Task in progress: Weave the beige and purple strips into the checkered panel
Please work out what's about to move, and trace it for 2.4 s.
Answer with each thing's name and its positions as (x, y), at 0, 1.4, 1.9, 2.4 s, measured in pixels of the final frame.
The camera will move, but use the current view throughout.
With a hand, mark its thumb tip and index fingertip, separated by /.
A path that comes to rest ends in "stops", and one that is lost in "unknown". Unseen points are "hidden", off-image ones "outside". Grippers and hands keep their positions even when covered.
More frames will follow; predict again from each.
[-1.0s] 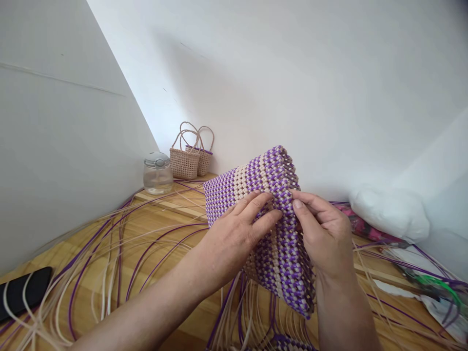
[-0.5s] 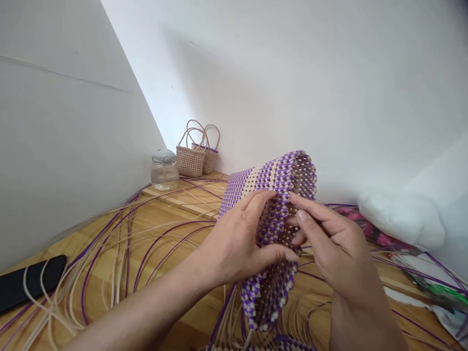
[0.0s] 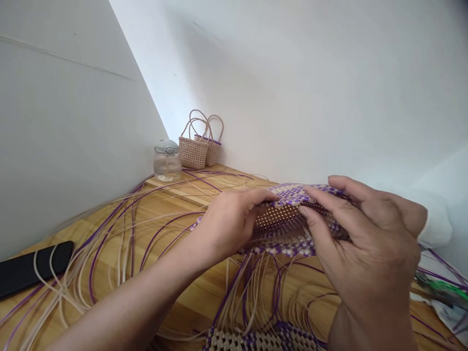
purple and beige woven basket: (289, 219) (281, 212) (269, 201) (268, 203)
left hand: (261, 205)/(280, 199) (248, 184)/(257, 181) (239, 189)/(242, 190) (242, 170)/(245, 179)
right hand: (308, 209)/(309, 188) (317, 211)/(364, 164) (307, 199)/(328, 165) (297, 205)/(317, 166)

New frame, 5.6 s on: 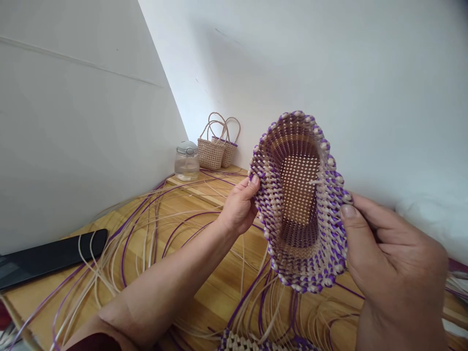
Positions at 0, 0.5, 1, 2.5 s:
purple and beige woven basket: (298, 201) (302, 194) (302, 201) (295, 225)
left hand: (263, 177)/(267, 179) (263, 181)/(267, 177) (266, 179)/(272, 182) (283, 203)/(280, 211)

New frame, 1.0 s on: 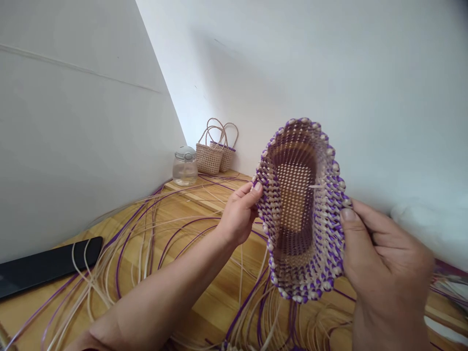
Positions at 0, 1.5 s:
purple and beige woven basket: (300, 207) (293, 231)
left hand: (264, 185)/(269, 187) (281, 209)/(278, 217)
right hand: (340, 216)/(339, 195) (336, 203)/(337, 187)

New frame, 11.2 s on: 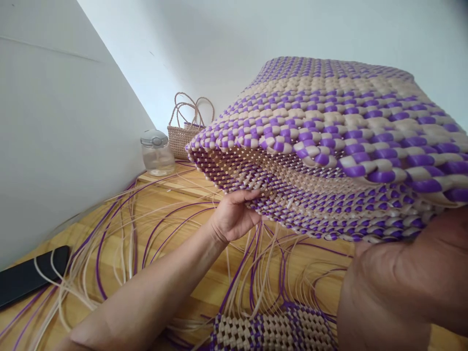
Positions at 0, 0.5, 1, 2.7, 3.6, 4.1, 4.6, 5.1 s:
purple and beige woven basket: (329, 146) (320, 145) (301, 141) (271, 141) (271, 115) (262, 157) (278, 163) (260, 170)
left hand: (261, 193)/(267, 180) (250, 181)/(262, 175) (245, 178)/(256, 171) (242, 175)/(245, 169) (235, 170)/(237, 153) (240, 166)/(243, 163) (270, 187)/(253, 135) (250, 178)/(233, 164)

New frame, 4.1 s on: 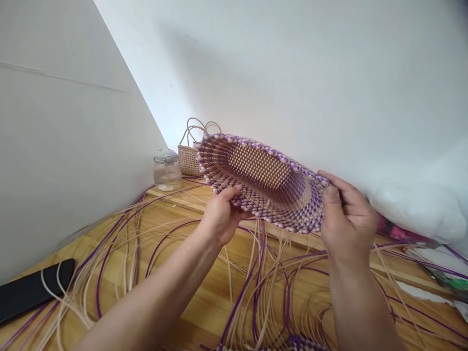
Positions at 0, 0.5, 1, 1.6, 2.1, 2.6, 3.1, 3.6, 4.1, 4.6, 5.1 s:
purple and beige woven basket: (263, 181) (278, 186) (262, 192) (263, 193) (261, 189) (265, 190) (268, 188) (269, 181) (266, 183) (268, 189) (275, 184)
left hand: (243, 188)/(246, 185) (270, 209)/(255, 164) (252, 199)/(237, 186) (249, 178)/(247, 151) (233, 186)/(230, 174) (227, 195)/(224, 186) (232, 201)/(231, 188) (230, 199)/(233, 193) (225, 195)/(233, 195) (210, 189)/(232, 186) (213, 191)/(236, 192)
right hand: (327, 189)/(324, 173) (326, 184)/(317, 184) (295, 211)/(309, 172) (282, 206)/(291, 185) (274, 210)/(279, 197) (289, 205)/(285, 196) (294, 201)/(285, 193) (286, 205)/(289, 194) (282, 207)/(283, 199) (295, 199)/(280, 205) (303, 200)/(279, 203)

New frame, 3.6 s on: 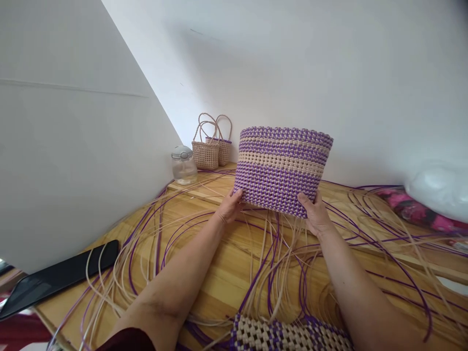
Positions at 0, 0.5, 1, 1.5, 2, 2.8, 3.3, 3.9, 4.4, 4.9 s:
purple and beige woven basket: (281, 170) (277, 171) (281, 178) (288, 172) (278, 170) (276, 180) (283, 179) (282, 184) (278, 189) (264, 180)
left hand: (241, 189)/(245, 184) (237, 185)/(245, 186) (223, 180)/(243, 177) (225, 182)/(248, 183) (233, 184)/(239, 183) (223, 176)/(241, 170) (251, 196)/(243, 174) (251, 175)/(226, 145) (284, 170)/(270, 156) (263, 158)/(250, 150)
right hand: (299, 193)/(303, 182) (295, 195)/(297, 188) (310, 187)/(293, 194) (319, 187)/(292, 191) (282, 209)/(292, 187) (291, 201)/(300, 183) (315, 183)/(317, 166) (314, 174)/(319, 170) (301, 220)/(313, 196) outside

